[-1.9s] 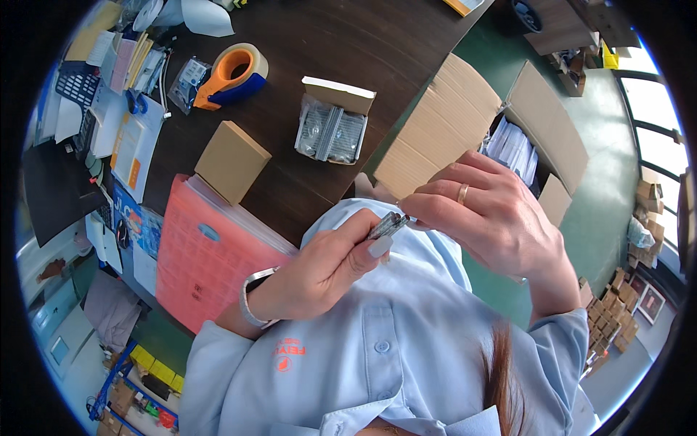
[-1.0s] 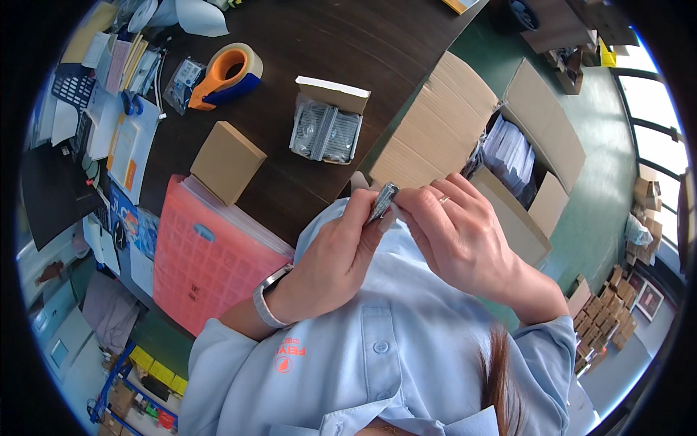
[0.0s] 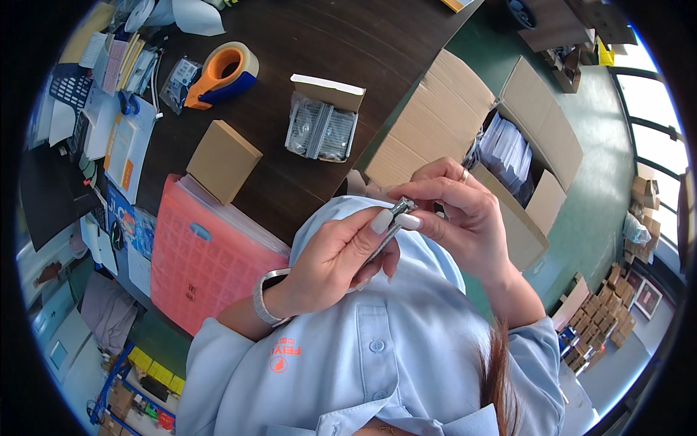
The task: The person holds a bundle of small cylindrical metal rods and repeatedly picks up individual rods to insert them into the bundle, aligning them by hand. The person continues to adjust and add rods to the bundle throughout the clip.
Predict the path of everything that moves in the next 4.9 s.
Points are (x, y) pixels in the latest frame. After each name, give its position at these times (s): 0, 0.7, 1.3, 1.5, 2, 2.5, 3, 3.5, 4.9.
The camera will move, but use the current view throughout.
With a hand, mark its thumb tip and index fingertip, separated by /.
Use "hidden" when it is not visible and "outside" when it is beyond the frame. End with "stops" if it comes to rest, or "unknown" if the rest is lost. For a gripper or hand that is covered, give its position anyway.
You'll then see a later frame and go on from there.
bundle of silver metal rods: (390, 226) (399, 208) (382, 226) (392, 233) (398, 229) (411, 230) (406, 221) (392, 137) (417, 220)
bundle of silver metal rods: (319, 131) (319, 131) (319, 131) (319, 131) (319, 131) (319, 131) (319, 131) (322, 118) (406, 221)
left hand: (381, 221)/(404, 226) (392, 218)/(390, 209) (392, 217)/(405, 223) (404, 260)/(414, 237) (408, 252)/(428, 233) (408, 266)/(428, 246) (401, 239)/(415, 216) (325, 134)/(313, 118) (412, 228)/(423, 209)
right hand: (404, 226)/(399, 196) (427, 222)/(423, 203) (417, 220)/(412, 169) (403, 245)/(387, 207) (413, 198)/(390, 198) (424, 238)/(407, 200) (409, 233)/(399, 210) (393, 117)/(388, 126) (411, 217)/(411, 202)

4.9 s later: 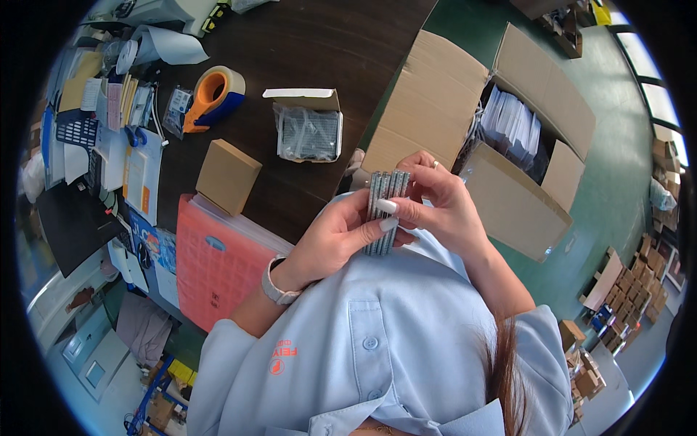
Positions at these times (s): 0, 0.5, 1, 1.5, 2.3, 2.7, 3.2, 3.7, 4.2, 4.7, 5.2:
bundle of silver metal rods: (395, 210) (396, 215) (408, 229) (408, 237) (395, 224) (401, 237) (398, 229) (390, 232) (388, 234) (390, 230) (392, 226)
bundle of silver metal rods: (378, 213) (379, 217) (385, 231) (380, 236) (366, 227) (372, 235) (366, 227) (370, 231) stops
left hand: (388, 220)/(403, 197) (389, 240)/(395, 212) (378, 257)/(386, 235) (381, 255)/(385, 228) (372, 245)/(377, 224) (374, 250)/(380, 230) (375, 235)/(382, 217) (378, 232)/(384, 216) (383, 245)/(386, 223) (383, 239)/(383, 227) (386, 245)/(384, 224)
right hand: (386, 208)/(388, 192) (383, 228)/(377, 207) (388, 254)/(375, 227) (388, 251)/(372, 222) (400, 240)/(398, 215) (395, 249)/(393, 221) (401, 206)/(406, 207) (395, 212)/(394, 210) (384, 223)/(390, 212) (383, 223)/(375, 212) (378, 235)/(381, 217)

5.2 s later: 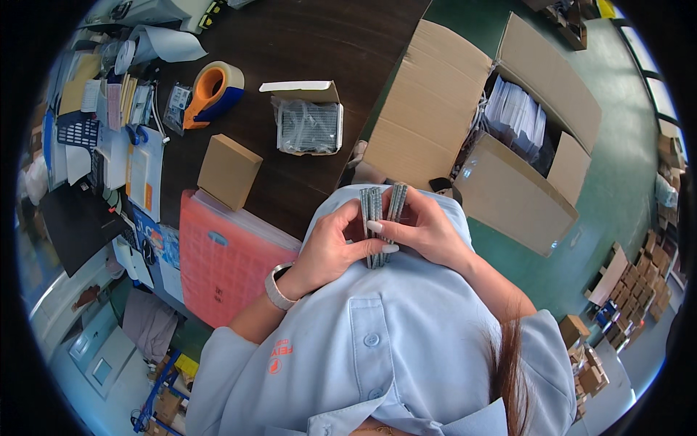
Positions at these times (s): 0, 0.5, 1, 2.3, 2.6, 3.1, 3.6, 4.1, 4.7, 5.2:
bundle of silver metal rods: (393, 220) (398, 226) (398, 228) (400, 206) (388, 214) (413, 195) (422, 218) (425, 224) (422, 217) (417, 210)
bundle of silver metal rods: (372, 226) (375, 231) (367, 232) (352, 203) (341, 191) (319, 186) (327, 193) (328, 195) (333, 198) (348, 212)
left hand: (387, 240)/(385, 218) (374, 247)/(379, 230) (364, 242)/(373, 228) (369, 209)/(367, 203) (360, 201)/(353, 196) (327, 182)/(334, 185) (322, 187)/(344, 196) (322, 186)/(345, 197) (334, 192)/(350, 199) (360, 213)/(354, 215)
right hand: (378, 229)/(382, 210) (382, 239)/(388, 216) (386, 229)/(386, 219) (382, 227)/(386, 208) (372, 251)/(376, 222) (405, 199)/(401, 220) (425, 221)/(400, 238) (409, 236)/(403, 251) (412, 223)/(398, 245) (403, 210)/(392, 229)

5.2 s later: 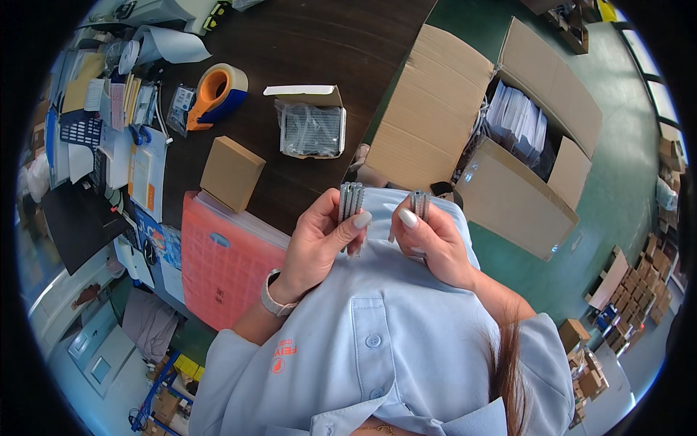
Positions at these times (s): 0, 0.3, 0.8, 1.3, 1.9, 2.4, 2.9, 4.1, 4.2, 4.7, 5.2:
bundle of silver metal rods: (418, 214) (413, 207) (409, 206) (416, 211) (417, 209) (411, 206) (409, 208) (432, 199) (450, 194) (430, 191) (428, 193)
bundle of silver metal rods: (351, 215) (354, 211) (365, 213) (371, 214) (373, 227) (371, 223) (374, 232) (382, 215) (397, 212) (387, 208) (389, 206)
single silver metal rod: hidden hidden hidden hidden hidden hidden hidden (313, 183) (300, 180) (313, 167) (324, 170)
left hand: (362, 216)/(356, 218) (354, 211)/(367, 209) (369, 224)/(375, 212) (369, 233)/(373, 216) (368, 232)/(372, 221) (366, 215)/(366, 190) (364, 222)/(375, 194) (313, 184)/(323, 186) (304, 180)/(314, 182) (314, 173)/(329, 173) (323, 177)/(338, 176)
right hand: (405, 213)/(394, 232) (387, 209)/(379, 204) (379, 214)/(369, 200) (382, 225)/(376, 207) (385, 226)/(385, 216) (379, 216)/(387, 211) (377, 220)/(388, 219) (408, 202)/(404, 196) (422, 197)/(417, 193) (420, 188)/(410, 183) (401, 197)/(387, 189)

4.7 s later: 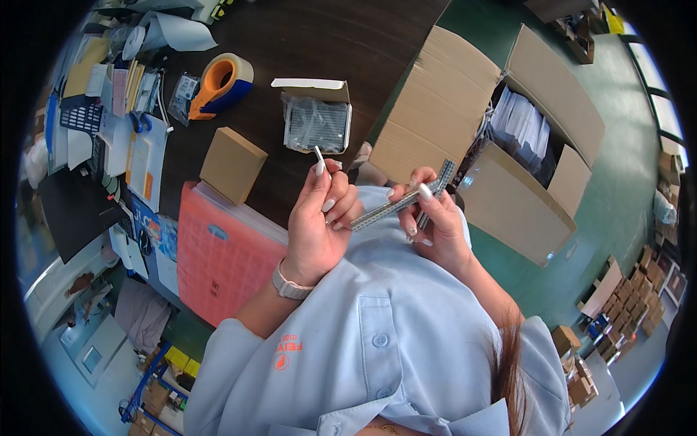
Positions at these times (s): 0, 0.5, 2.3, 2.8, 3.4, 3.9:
bundle of silver metal rods: (436, 192) (435, 194) (389, 192) (384, 209) (394, 243) (374, 224)
single silver metal rod: (320, 162) (331, 166) (305, 168) (316, 189) (362, 204) (406, 218)
left hand: (320, 168)/(336, 169) (329, 172)/(344, 172) (312, 170)/(335, 166) (327, 186)/(341, 177) (390, 228)/(404, 191) (389, 220)/(383, 251)
right hand: (426, 189)/(416, 183) (408, 197)/(393, 188) (380, 172)/(370, 181) (375, 208)/(359, 212) (400, 255)/(397, 244) (429, 191)/(412, 175)

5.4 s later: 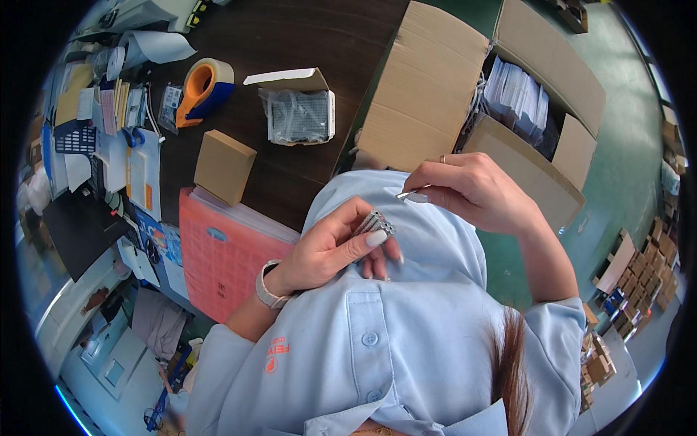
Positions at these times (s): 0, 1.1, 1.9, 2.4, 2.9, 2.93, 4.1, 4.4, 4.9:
single silver metal rod: (412, 193) (423, 181) (414, 199) (398, 217) (396, 223) (394, 225) (397, 226) hidden hidden
left hand: (377, 238)/(383, 230) (382, 239)/(393, 228) (383, 239)/(394, 230) (387, 243)/(398, 237) (386, 242)/(398, 237) (386, 242)/(398, 238) (385, 243)/(398, 240) (389, 235)/(404, 228) (392, 232)/(405, 221)
right hand: (424, 200)/(416, 190) (444, 155)/(425, 170) (420, 193)/(417, 192) (412, 214)/(404, 207) (413, 215)/(405, 208) (413, 216)/(407, 209) (430, 225)/(416, 217) (427, 222)/(427, 211) (415, 207)/(424, 202)

